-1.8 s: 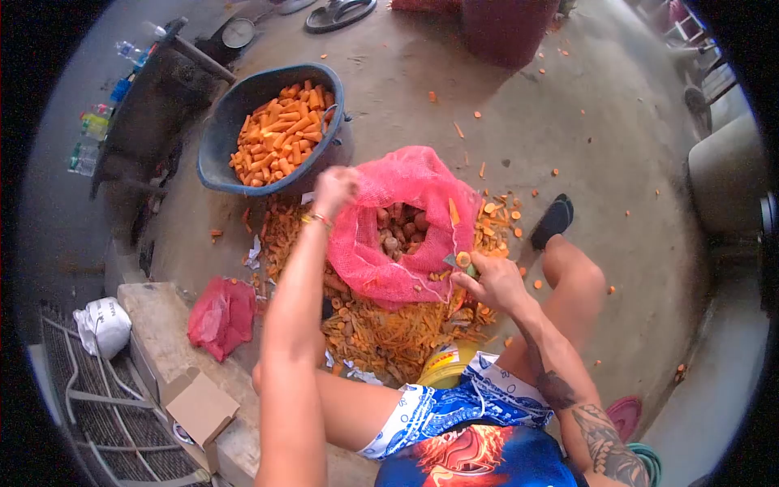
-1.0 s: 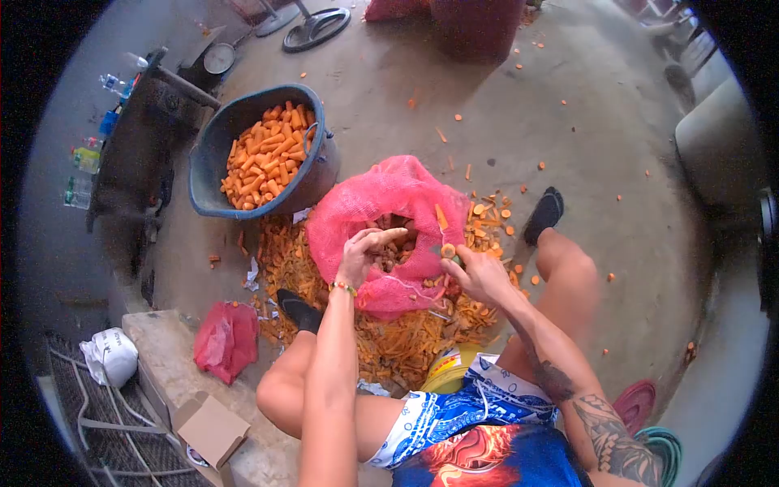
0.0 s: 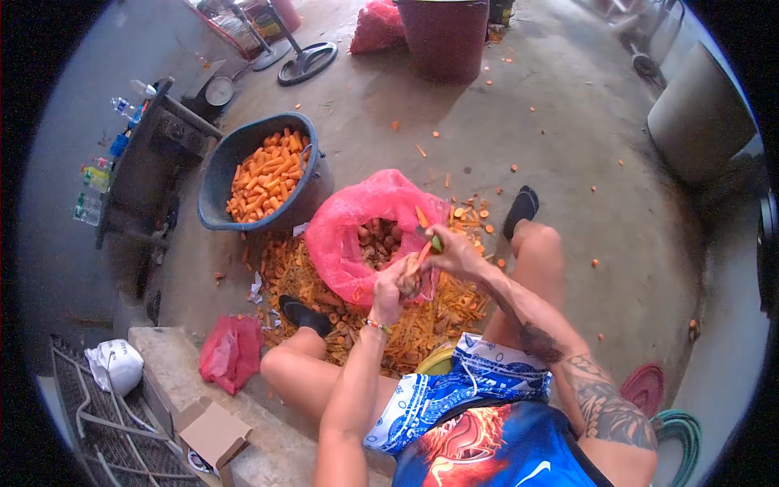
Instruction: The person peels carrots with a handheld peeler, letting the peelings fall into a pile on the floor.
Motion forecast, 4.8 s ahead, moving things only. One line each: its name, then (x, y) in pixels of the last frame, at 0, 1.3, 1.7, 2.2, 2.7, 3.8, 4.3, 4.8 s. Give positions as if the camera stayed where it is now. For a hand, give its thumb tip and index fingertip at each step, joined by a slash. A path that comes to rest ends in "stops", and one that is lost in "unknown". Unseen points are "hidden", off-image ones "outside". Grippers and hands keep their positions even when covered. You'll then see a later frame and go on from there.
pink vegetable peeler: (421, 256) (420, 248) (432, 232) (424, 250) (418, 263) hidden hidden hidden
green-handled knife: (432, 240) (435, 235) (450, 223) (439, 237) (431, 250) (420, 269) (458, 219) (439, 224)
carrot: (410, 272) (401, 269) (404, 272) (405, 272) (405, 270) (411, 262) (294, 195) hidden
left hand: (401, 263)/(418, 256) (392, 256)/(409, 252) (395, 260)/(410, 255) (395, 257)/(413, 254) (394, 257)/(411, 253) (394, 254)/(412, 257) (277, 199)/(295, 195) (373, 267)/(371, 265)
right hand: (423, 261)/(427, 240) (421, 253)/(426, 229) (431, 235)/(444, 214) (426, 247)/(436, 226) (423, 259)/(429, 236) (410, 281)/(426, 264) (451, 231)/(465, 216) (444, 225)/(452, 221)

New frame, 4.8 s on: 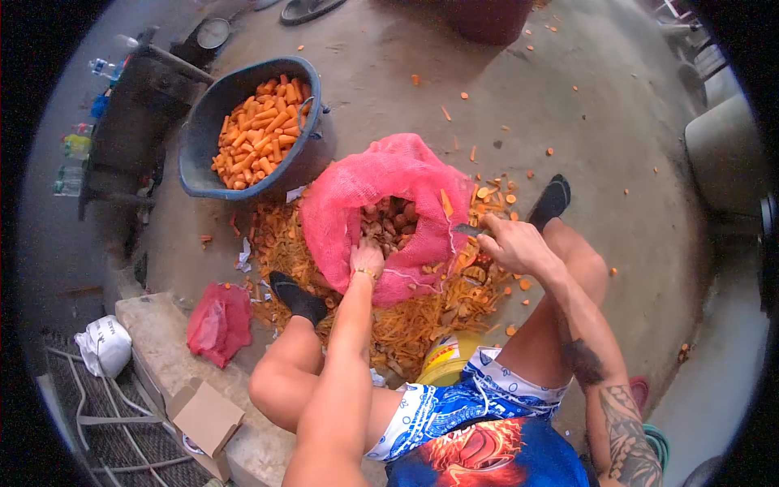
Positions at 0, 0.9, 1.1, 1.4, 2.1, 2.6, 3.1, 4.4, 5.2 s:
pink vegetable peeler: hidden (459, 251) (461, 263) (492, 226) (461, 279) (463, 277) (469, 253) (485, 228) hidden
green-handled knife: (476, 231) (481, 229) (475, 246) (516, 216) (477, 266) (481, 264) (494, 239) (507, 222) (469, 268)
carrot: hidden (423, 274) (441, 278) (441, 289) (446, 283) (443, 280) (442, 285) (443, 291) (460, 288)
left hand: (380, 251)/(377, 247) (415, 258)/(434, 255) (431, 263)/(454, 258) (431, 276)/(454, 268) (431, 262)/(453, 253) (433, 267)/(455, 255) (428, 269)/(454, 261) (434, 272)/(458, 272) (465, 298)/(465, 278)
right hand: (482, 236)/(491, 228) (465, 261)/(473, 220) (462, 279)/(469, 242) (485, 245)/(505, 216) (466, 285)/(475, 253) (467, 274)/(474, 246) (476, 254)/(488, 228) (486, 237)/(508, 213) (462, 297)/(471, 261)

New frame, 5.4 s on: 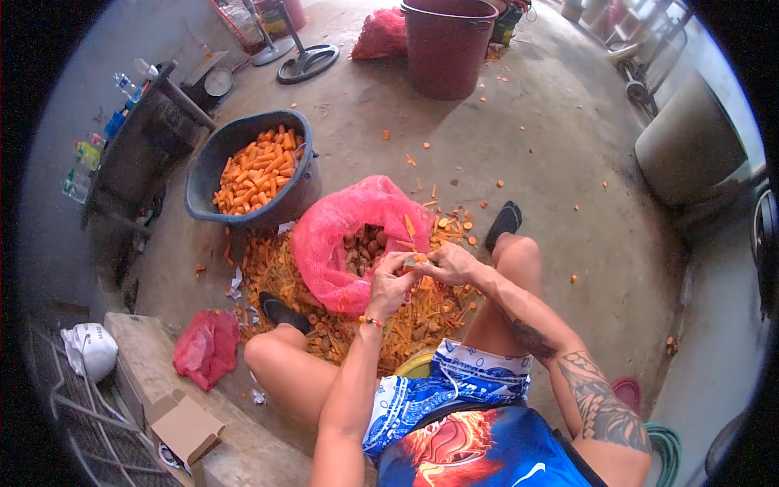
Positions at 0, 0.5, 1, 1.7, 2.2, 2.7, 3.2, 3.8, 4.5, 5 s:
pink vegetable peeler: hidden hidden hidden (398, 233) (404, 233) (411, 234) (419, 252) (432, 226) (416, 268) (422, 246)
green-handled knife: (421, 261) (423, 251) (425, 258) (418, 237) (418, 241) (418, 232) (423, 235) (451, 217) (425, 255) (438, 235)
carrot: hidden hidden hidden hidden hidden (377, 240) (404, 262) (404, 275) stops
left hand: (419, 269)/(417, 256) (399, 260)/(410, 250) (394, 256)/(405, 248) (362, 250)/(364, 255) (361, 278)/(356, 273) (374, 240)/(378, 241) (397, 246)/(411, 247) (396, 261)/(414, 258) stops
right hand: (417, 273)/(425, 263) (416, 276)/(418, 246) (416, 269)/(431, 262) (412, 244)/(428, 242) (415, 247)/(436, 245) (413, 241)/(420, 237) (417, 243)/(418, 246) (434, 229)/(447, 211) (421, 268)/(424, 245) (423, 252)/(431, 229)

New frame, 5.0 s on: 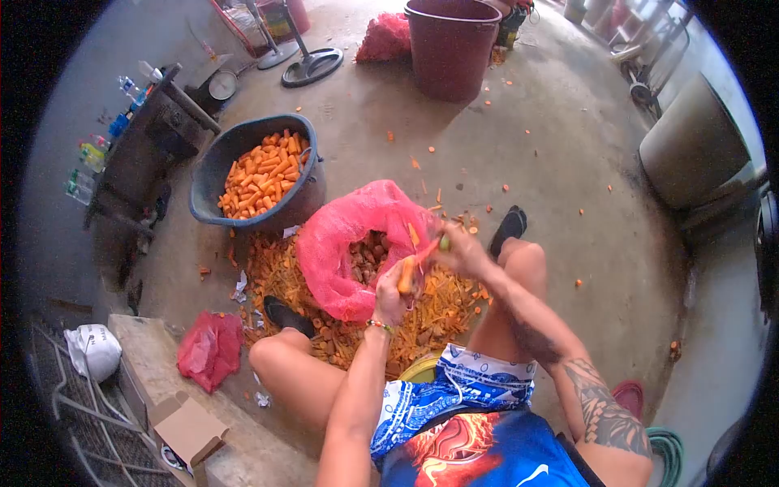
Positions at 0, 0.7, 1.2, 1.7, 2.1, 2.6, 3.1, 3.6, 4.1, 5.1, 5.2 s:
pink vegetable peeler: (427, 252) (427, 248) hidden hidden hidden hidden hidden (440, 216) (432, 242) (446, 220) (431, 247)
green-handled knife: (443, 241) (445, 236) (434, 246) (422, 269) (434, 247) (428, 240) (427, 237) (458, 206) (449, 228) (464, 214) (447, 236)
carrot: hidden hidden hidden hidden hidden hidden (359, 250) (406, 276) (408, 282) (410, 280) (409, 275)
left hand: (401, 262)/(420, 260) (401, 264)/(420, 263) (394, 261)/(408, 260) (406, 259)/(417, 261) (305, 190)/(313, 188) (366, 294)/(360, 293) (355, 249)/(366, 250) (401, 265)/(417, 255) (402, 271)/(420, 265) (400, 266)/(421, 266) (399, 261)/(417, 257)
right hand: (429, 258)/(436, 234) (434, 249)/(440, 230) (425, 259)/(433, 239) (421, 281)/(439, 266) (425, 257)/(439, 245) (423, 249)/(438, 242) (424, 255)/(434, 234) (440, 226)/(450, 205) (434, 246)/(444, 219) (447, 223)/(459, 209) (431, 246)/(438, 226)

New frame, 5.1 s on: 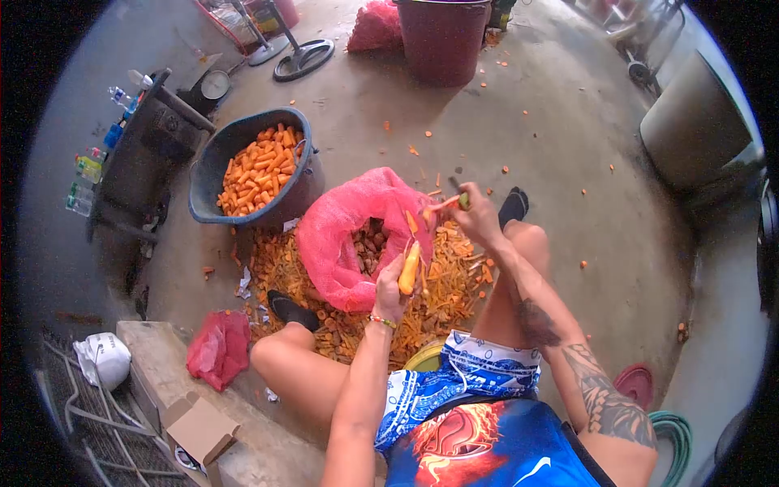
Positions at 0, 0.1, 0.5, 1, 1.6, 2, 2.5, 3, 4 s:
pink vegetable peeler: (443, 205) (428, 233) (419, 263) (429, 226) (428, 226) hidden hidden hidden hidden
green-handled knife: (461, 197) (444, 221) (430, 250) (446, 214) (446, 213) (440, 218) (419, 253) (420, 249) (421, 243)
carrot: (409, 268) (407, 263) (408, 270) (405, 267) (405, 267) (405, 265) (408, 263) (413, 260) (368, 239)
left hand: (398, 254)/(420, 253) (396, 249)/(415, 244) (400, 253)/(417, 252) (398, 256)/(415, 249) (397, 255)/(414, 254) (400, 256)/(412, 252) (413, 260)/(417, 257) (398, 249)/(414, 249) (355, 237)/(357, 248)
right hand: (444, 208)/(455, 193) (429, 233)/(435, 211) (427, 249)/(427, 228) (431, 231)/(438, 208) (432, 228)/(440, 210) (433, 228)/(438, 211) (419, 261)/(424, 262) (417, 276)/(424, 249) (417, 250)/(438, 246)

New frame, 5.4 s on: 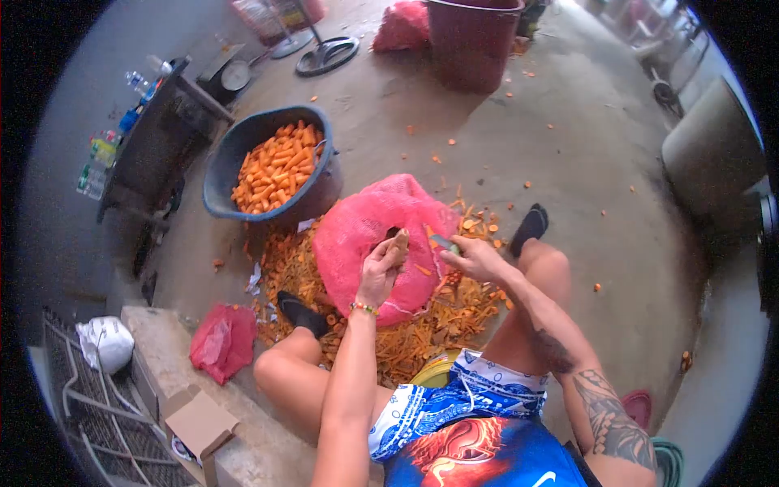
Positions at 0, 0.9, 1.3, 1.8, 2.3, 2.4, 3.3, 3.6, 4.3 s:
pink vegetable peeler: hidden (459, 230) (437, 276) (437, 279) (440, 268) (455, 238) (451, 244) (442, 266) (460, 240)
green-handled knife: (448, 246) (477, 224) (448, 265) (450, 267) (456, 257) (474, 231) (469, 236) (458, 255) (474, 226)
carrot: (399, 245) (421, 284) (426, 281) (425, 280) (421, 280) (422, 285) (421, 281) (422, 282) (428, 292)
left hand: (395, 248)/(402, 237) (415, 273)/(433, 265) (417, 270)/(436, 265) (415, 270)/(433, 261) (414, 272)/(435, 266) (414, 270)/(437, 266) (410, 274)/(432, 271) (414, 269)/(435, 265) (427, 276)/(436, 277)
right hand: (442, 254)/(451, 250) (457, 241)/(467, 214) (444, 265)/(448, 243) (447, 266)/(449, 246) (445, 265)/(452, 243) (453, 253)/(461, 232) (457, 245)/(462, 227) (452, 253)/(454, 234) (462, 242)/(474, 223)

